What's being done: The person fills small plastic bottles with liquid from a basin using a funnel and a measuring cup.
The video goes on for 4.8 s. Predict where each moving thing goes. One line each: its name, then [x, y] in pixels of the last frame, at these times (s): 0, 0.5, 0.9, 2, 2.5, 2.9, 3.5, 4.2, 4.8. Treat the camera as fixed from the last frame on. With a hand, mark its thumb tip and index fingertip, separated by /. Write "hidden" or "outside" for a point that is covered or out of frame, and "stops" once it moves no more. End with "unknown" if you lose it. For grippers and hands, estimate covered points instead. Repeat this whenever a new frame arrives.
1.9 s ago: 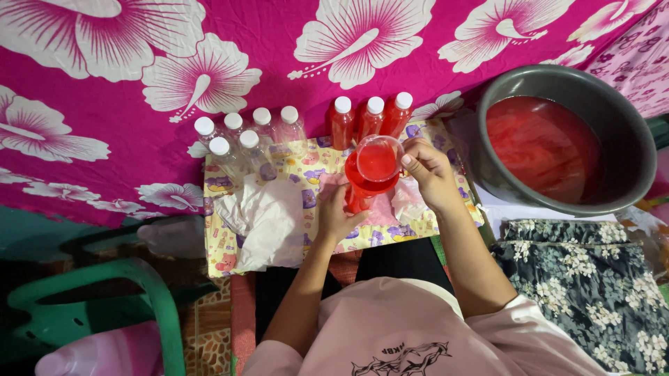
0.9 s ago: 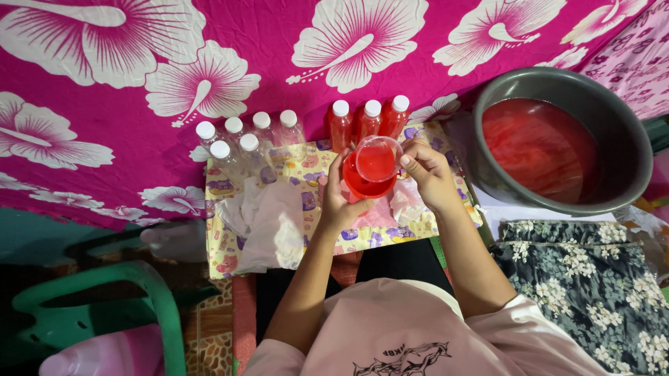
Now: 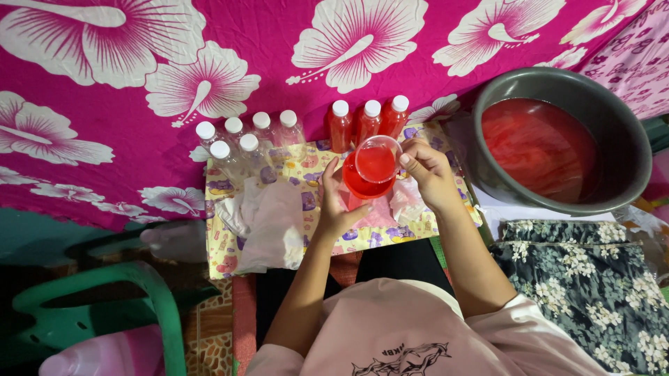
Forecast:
clear plastic measuring cup: [377, 160] [381, 150] [380, 146] [380, 150] [380, 151] [380, 152] stops
left hand: [372, 208]/[337, 159] [363, 217]/[342, 173] [365, 219]/[347, 179] [366, 218]/[352, 189] stops
right hand: [396, 155]/[399, 171] [402, 145]/[404, 162] [402, 141]/[402, 158] [403, 149]/[404, 164] [402, 151]/[403, 166] stops

